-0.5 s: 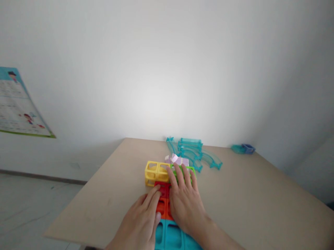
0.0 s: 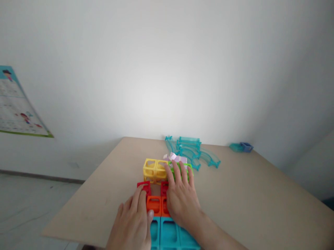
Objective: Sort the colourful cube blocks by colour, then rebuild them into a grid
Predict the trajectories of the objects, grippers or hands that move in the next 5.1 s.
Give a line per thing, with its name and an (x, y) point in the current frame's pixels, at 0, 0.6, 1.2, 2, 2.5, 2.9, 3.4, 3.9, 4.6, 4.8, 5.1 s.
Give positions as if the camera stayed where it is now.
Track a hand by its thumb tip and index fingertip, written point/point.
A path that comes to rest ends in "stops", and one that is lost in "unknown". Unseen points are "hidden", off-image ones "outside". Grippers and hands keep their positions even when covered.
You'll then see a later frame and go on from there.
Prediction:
red cube block: (144, 188) (146, 187) (125, 181) (133, 146) stops
orange cube block: (153, 205) (155, 204) (134, 192) (136, 153) stops
blue cube block: (155, 231) (154, 233) (132, 216) (132, 160) stops
yellow cube block: (162, 167) (162, 167) (162, 167) (149, 165) (151, 164) (156, 166) (159, 172) (159, 169) (156, 166) stops
yellow cube block: (150, 166) (150, 166) (150, 166) (136, 168) (139, 164) (143, 167) (144, 166) (146, 170) (144, 166) (144, 164) (145, 163)
yellow cube block: (161, 176) (161, 176) (161, 176) (149, 176) (151, 175) (155, 177) (157, 177) (159, 177) (155, 177) stops
yellow cube block: (149, 176) (149, 176) (149, 176) (137, 178) (139, 176) (142, 178) (144, 180) (147, 182) (143, 180) (143, 179) (143, 178)
green cube block: (188, 168) (188, 168) (188, 168) (180, 165) (175, 163) hidden hidden hidden (181, 165) stops
green cube block: (174, 168) (174, 168) (174, 168) (161, 163) (163, 164) (167, 165) (172, 168) (171, 165) stops
green cube block: hidden hidden hidden (162, 172) (163, 173) (167, 174) (170, 174) (172, 175) (169, 176) stops
left hand: (147, 210)/(148, 191) (156, 209)/(158, 202) (134, 196)/(136, 195) (133, 150)/(133, 151) (146, 166)/(146, 157) (152, 176)/(153, 163) (151, 172)/(153, 163) (156, 178)/(155, 164) (153, 173)/(153, 158) (153, 171)/(151, 156) (152, 167)/(149, 152)

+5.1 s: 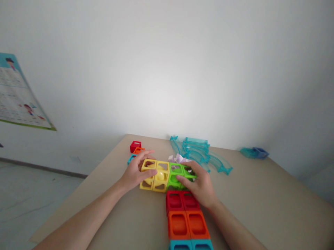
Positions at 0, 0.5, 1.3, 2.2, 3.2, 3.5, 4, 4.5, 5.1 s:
yellow cube block: (163, 167) (164, 171) (165, 204) (164, 206) (165, 205) (159, 202) (150, 188) (152, 192) (156, 193)
yellow cube block: (149, 165) (149, 173) (160, 231) (167, 220) stops
yellow cube block: (160, 182) (165, 187) (181, 211) (185, 200) stops
yellow cube block: (147, 183) (151, 193) (180, 237) (183, 224) stops
green cube block: (189, 170) (186, 165) (170, 174) (155, 173) (150, 190) (150, 189) (136, 183) (138, 179) (143, 185)
green cube block: (176, 169) (175, 167) (168, 187) (171, 184) stops
green cube block: (174, 181) (178, 181) (182, 191) (177, 189) (177, 189) hidden hidden hidden hidden
green cube block: (188, 179) (189, 180) (182, 177) (186, 170) stops
left hand: (157, 171)/(154, 153) (159, 169)/(160, 160) (168, 200)/(173, 179) (158, 180)/(149, 180) (159, 203)/(161, 202) (151, 201)/(152, 207) (142, 199)/(145, 193) (139, 197)/(149, 184) (146, 199)/(152, 184)
right hand: (179, 176)/(181, 166) (180, 183)/(182, 165) (202, 199)/(200, 181) (166, 190)/(169, 174) (172, 190)/(171, 190) (173, 189)/(172, 190) (170, 207)/(163, 195) (170, 205)/(163, 196) (170, 201)/(164, 196)

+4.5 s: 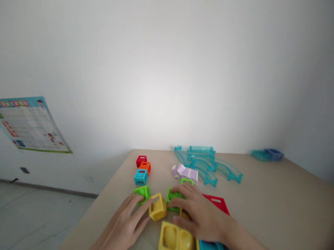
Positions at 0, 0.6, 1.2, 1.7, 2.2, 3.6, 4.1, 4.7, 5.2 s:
red cube block: (141, 160) (141, 160) (141, 160) (141, 160) (135, 163) (127, 178) (125, 174) (126, 167) (127, 167)
orange cube block: (145, 167) (145, 167) (145, 167) (145, 167) (143, 169) (134, 182) (133, 177) (133, 168) (134, 169)
blue cube block: (141, 176) (141, 176) (141, 176) (141, 176) (143, 179) (143, 185) (140, 178) (141, 169) (142, 170)
yellow cube block: (158, 207) (162, 208) (160, 195) (163, 190) (163, 190) (163, 190) (164, 186) (159, 172) (160, 173)
green cube block: (142, 194) (147, 200) (148, 188) (152, 186) (152, 186) (152, 186) (151, 177) (150, 167) (151, 171)
left hand: (146, 214)/(154, 199) (152, 215)/(157, 198) (149, 197)/(158, 185) (154, 193)/(156, 181) (138, 165)/(143, 162) (131, 172)/(136, 170) (164, 190)/(168, 185) (159, 183)/(165, 177) (172, 199)/(169, 199)
right hand: (175, 220)/(168, 211) (175, 216)/(169, 210) (175, 216)/(169, 210) (175, 213)/(171, 207) (176, 213)/(172, 208) (176, 213)/(172, 209) (175, 212)/(172, 208) (186, 194)/(177, 193) (195, 196)/(183, 195)

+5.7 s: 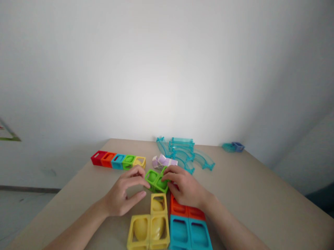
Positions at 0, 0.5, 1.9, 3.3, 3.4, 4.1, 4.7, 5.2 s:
red cube block: (99, 158) (99, 158) (99, 158) (99, 158) (99, 158) (99, 158) (99, 155) (124, 144)
orange cube block: (109, 160) (109, 160) (109, 160) (109, 160) (109, 160) (109, 160) (107, 159) (127, 148)
blue cube block: (118, 162) (118, 162) (118, 162) (118, 162) (118, 162) (118, 162) (115, 160) (131, 153)
red cube block: hidden (179, 188) hidden (192, 221) (191, 220) (187, 221) stops
orange cube block: (178, 207) (178, 207) (178, 207) (176, 206) (175, 204) (170, 204) stops
blue cube block: (180, 232) (180, 232) (180, 232) (162, 194) (163, 192) (160, 190) stops
orange cube block: (196, 212) (196, 212) (196, 212) (166, 226) (165, 224) (162, 219) stops
blue cube block: (199, 235) (199, 235) (199, 235) (152, 210) (153, 207) (151, 201) stops
yellow cube block: (139, 163) (139, 163) (139, 163) (139, 163) (139, 163) (139, 163) (134, 167) (141, 165)
yellow cube block: (139, 231) (139, 231) (139, 231) (132, 192) (133, 190) (144, 185) (145, 188) (145, 188)
yellow cube block: (159, 230) (159, 230) (159, 230) (171, 182) (172, 180) (167, 180) hidden hidden
green cube block: (129, 162) (129, 162) (129, 162) (129, 162) (129, 162) (129, 162) (125, 161) (136, 158)
green cube block: (152, 179) (152, 183) (146, 195) (122, 181) (124, 181) (137, 173) (137, 180) (137, 180)
green cube block: (162, 184) (165, 184) (165, 185) (198, 208) (198, 208) hidden hidden hidden
green cube block: (166, 172) (167, 173) (167, 172) (212, 227) (212, 228) (205, 226) stops
left hand: (145, 191)/(150, 189) (149, 204)/(154, 191) (148, 205)/(152, 190) (131, 180)/(135, 179) (133, 178)/(136, 177) (143, 181)/(144, 177) (130, 168)/(126, 169) (132, 173)/(138, 165)
right hand: (171, 183)/(162, 183) (179, 170)/(169, 170) (167, 189)/(161, 183) (168, 187)/(174, 180) (169, 184)/(175, 179) (166, 184)/(161, 173) (162, 189)/(154, 182) (164, 187)/(157, 179)

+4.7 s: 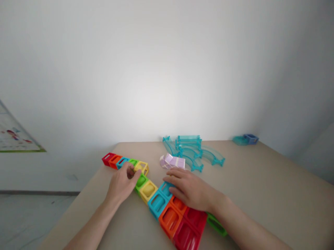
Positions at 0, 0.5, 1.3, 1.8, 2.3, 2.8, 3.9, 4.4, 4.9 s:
red cube block: (109, 159) (130, 147) (131, 144) stops
orange cube block: (116, 162) (134, 151) (135, 148) stops
blue cube block: (123, 162) (138, 155) (138, 152) stops
red cube block: (196, 218) (196, 218) (196, 218) (196, 218) (196, 218) (196, 218) (196, 218) (196, 218) (190, 226)
red cube block: (186, 237) (186, 237) (186, 237) (186, 237) (186, 237) (186, 237) (186, 237) (186, 237) (177, 246)
orange cube block: (171, 219) (171, 219) (171, 219) (171, 219) (171, 219) (171, 219) (171, 219) (171, 219) (164, 214)
yellow cube block: (141, 168) (148, 166) (150, 163) stops
yellow cube block: (148, 191) (148, 191) (148, 191) (148, 191) (148, 191) (148, 191) (148, 191) (148, 191) (146, 184)
green cube block: (133, 163) (143, 159) (143, 156) stops
left hand: (139, 169)/(135, 170) (142, 174)/(147, 165) (148, 161)/(148, 161) (149, 174)/(150, 167) (169, 203)/(165, 180) (168, 207)/(164, 183) (175, 222)/(165, 179) (174, 222)/(163, 181) (170, 220)/(161, 179)
right hand: (171, 188)/(163, 181) (173, 185)/(165, 178) (173, 184)/(165, 177) (173, 187)/(165, 180) (171, 187)/(165, 181) (170, 189)/(166, 182) (174, 206)/(164, 193) (180, 203)/(170, 198) (179, 201)/(169, 196)

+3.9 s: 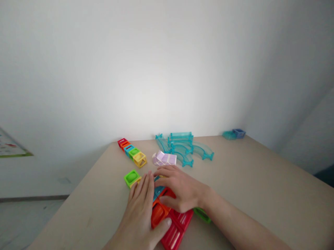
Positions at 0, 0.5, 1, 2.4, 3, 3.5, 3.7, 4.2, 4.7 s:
red cube block: (123, 143) (123, 143) (123, 143) (123, 143) (121, 142) (120, 146) (115, 151) (109, 153) (109, 153)
orange cube block: (126, 147) (126, 147) (126, 147) (126, 147) (125, 146) (125, 149) (120, 154) (117, 154) (117, 154)
red cube block: (183, 217) (183, 217) (176, 218) (188, 218) stops
orange cube block: (168, 196) (168, 196) (166, 198) (176, 198) (174, 200) (173, 201) stops
blue cube block: (158, 187) (158, 187) (157, 185) (167, 184) (164, 186) (162, 189) stops
red cube block: (172, 236) (172, 236) (162, 238) (157, 228) (163, 223) (127, 204) (130, 187) (138, 174) (138, 168)
orange cube block: (159, 214) (159, 214) (152, 209) (150, 203) (154, 203) (119, 190) (122, 177) (129, 169) (128, 167)
blue cube block: (147, 196) (147, 196) (149, 194) hidden hidden hidden hidden hidden (118, 165)
yellow cube block: (140, 160) (140, 160) (140, 160) (140, 160) (142, 163) (144, 165) (145, 170) (143, 159) (143, 159)
yellow cube block: (136, 186) (136, 186) (131, 182) (132, 177) (133, 177) (97, 176) (99, 168) (101, 167) (108, 164)
yellow cube block: hidden hidden hidden hidden (188, 176) (188, 176) (188, 176) (188, 176) (180, 186)
yellow cube block: hidden hidden hidden hidden (178, 168) (178, 168) (178, 168) (178, 168) (169, 178)
green cube block: (132, 178) (132, 178) (127, 176) (128, 170) (129, 171) (92, 172) (94, 165) (93, 165) (100, 163)
green cube block: hidden hidden hidden hidden (200, 188) (200, 188) (200, 188) (200, 188) (194, 200)
green cube block: (203, 215) (203, 215) (204, 214) (213, 214) (218, 205) (218, 205) (218, 205) (218, 205) (211, 214)
left hand: (165, 216)/(155, 176) (163, 216)/(153, 178) (160, 215)/(152, 177) (154, 206)/(154, 175) (161, 209)/(160, 176) (126, 190)/(123, 168) (127, 176)/(122, 158) (132, 166)/(129, 156) (160, 202)/(169, 182)
right hand: (163, 201)/(154, 189) (169, 198)/(159, 193) (168, 197)/(159, 192) (176, 195)/(172, 188) (123, 160)/(125, 146) (127, 158)/(124, 148) (120, 161)/(119, 155) (175, 159)/(172, 159) (177, 186)/(170, 178)

